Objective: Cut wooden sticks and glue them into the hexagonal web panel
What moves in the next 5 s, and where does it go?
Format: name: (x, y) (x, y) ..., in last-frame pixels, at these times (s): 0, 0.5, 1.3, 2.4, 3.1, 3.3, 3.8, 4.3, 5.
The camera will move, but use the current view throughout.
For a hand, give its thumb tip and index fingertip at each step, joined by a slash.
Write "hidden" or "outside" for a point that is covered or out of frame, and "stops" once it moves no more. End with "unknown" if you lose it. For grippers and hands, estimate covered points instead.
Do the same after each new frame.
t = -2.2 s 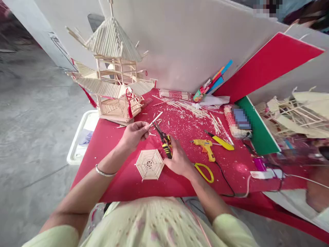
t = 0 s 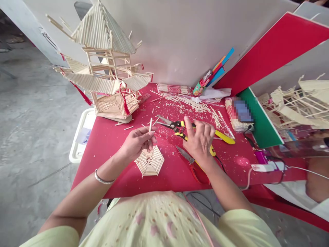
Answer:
black and yellow cutting pliers: (175, 126) (165, 137) (162, 139) (161, 142) (165, 145) (167, 144) (167, 127) stops
thin wooden stick: (151, 126) (150, 130) (149, 131) (149, 137) (148, 134) (149, 132) (147, 135) (152, 137) (150, 137)
left hand: (156, 132)/(157, 130) (152, 136)/(154, 136) (152, 136)/(152, 135) (150, 138)/(150, 145) (151, 134)/(148, 141) (149, 133)/(147, 139) (147, 137)/(148, 135) (153, 139)/(153, 140) (151, 138)/(151, 138)
right hand: (184, 135)/(184, 119) (171, 153)/(169, 130) (167, 154)/(162, 136) (165, 155)/(162, 136) (169, 159)/(163, 143) (169, 167)/(161, 153) (165, 135)/(173, 122) (181, 147)/(181, 142) (204, 177)/(201, 160)

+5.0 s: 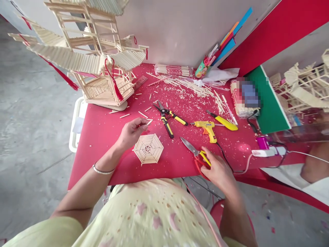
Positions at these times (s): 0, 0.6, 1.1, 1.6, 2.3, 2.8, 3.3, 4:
red and yellow handled scissors: (198, 155) (160, 132) (160, 131) (199, 156) stops
yellow hot glue gun: (207, 128) (207, 128) (207, 128) (207, 128) (179, 122) (156, 124) (155, 124) (161, 117)
thin wooden stick: (147, 124) (143, 123) (143, 122) (146, 122) (145, 127) (140, 126) (139, 126) (136, 118)
left hand: (149, 125)/(148, 126) (144, 124)/(148, 125) (143, 123)/(146, 122) (146, 123)/(144, 125) (148, 126)/(146, 128) (141, 125)/(140, 127) (141, 125)/(139, 127) (136, 116)/(132, 119)
right hand: (204, 163)/(201, 147) (158, 139)/(160, 124) (155, 135)/(158, 124) (201, 163)/(200, 151) (184, 132)/(185, 126) (159, 130)/(162, 125) (159, 130)/(161, 126) (162, 124)/(166, 119)

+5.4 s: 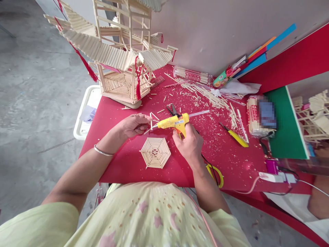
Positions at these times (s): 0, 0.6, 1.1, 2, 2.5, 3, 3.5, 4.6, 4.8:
yellow hot glue gun: (175, 123) (177, 121) (180, 120) (205, 133) (206, 136) stops
thin wooden stick: (151, 122) (152, 126) (153, 131) (156, 132) (158, 134) (158, 136) stops
left hand: (152, 121)/(147, 123) (153, 125)/(149, 127) (154, 129)/(150, 132) (157, 133)/(154, 133) (158, 134)/(158, 133) (157, 137)/(159, 135) (158, 136)/(158, 137) stops
right hand: (176, 131)/(180, 127) (177, 130)/(182, 126) (180, 128)/(184, 125) (201, 139)/(209, 138) (171, 155)/(171, 148) stops

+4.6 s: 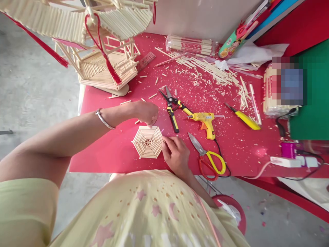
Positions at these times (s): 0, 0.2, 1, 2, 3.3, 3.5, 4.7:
left hand: (149, 125)/(150, 127) (149, 125)/(150, 127) (135, 127)/(131, 130) (148, 132)/(146, 130) stops
right hand: (165, 144)/(162, 137) (164, 143)/(162, 137) (164, 142)/(164, 137) (164, 128)/(164, 127) (155, 130)/(156, 132) stops

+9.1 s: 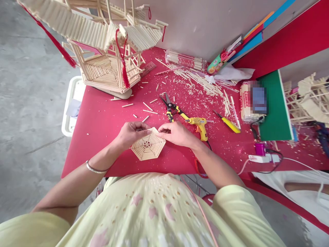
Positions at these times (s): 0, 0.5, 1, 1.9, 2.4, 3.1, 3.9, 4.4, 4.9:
hexagonal stick web panel: (147, 144) (147, 144) (148, 144) (147, 145) (146, 146) (139, 143) stops
left hand: (153, 132)/(150, 131) (153, 132)/(150, 131) (153, 132)/(151, 131) (153, 132)/(151, 131) (152, 133)/(149, 131) (144, 131)/(145, 128) (142, 130)/(138, 130) (137, 139)/(141, 129) (138, 137)/(140, 129)
right hand: (156, 134)/(158, 136) (157, 134)/(158, 136) (157, 135)/(157, 136) (157, 135)/(158, 136) (155, 136)/(158, 137) (149, 135)/(151, 133) (150, 135)/(153, 134) stops

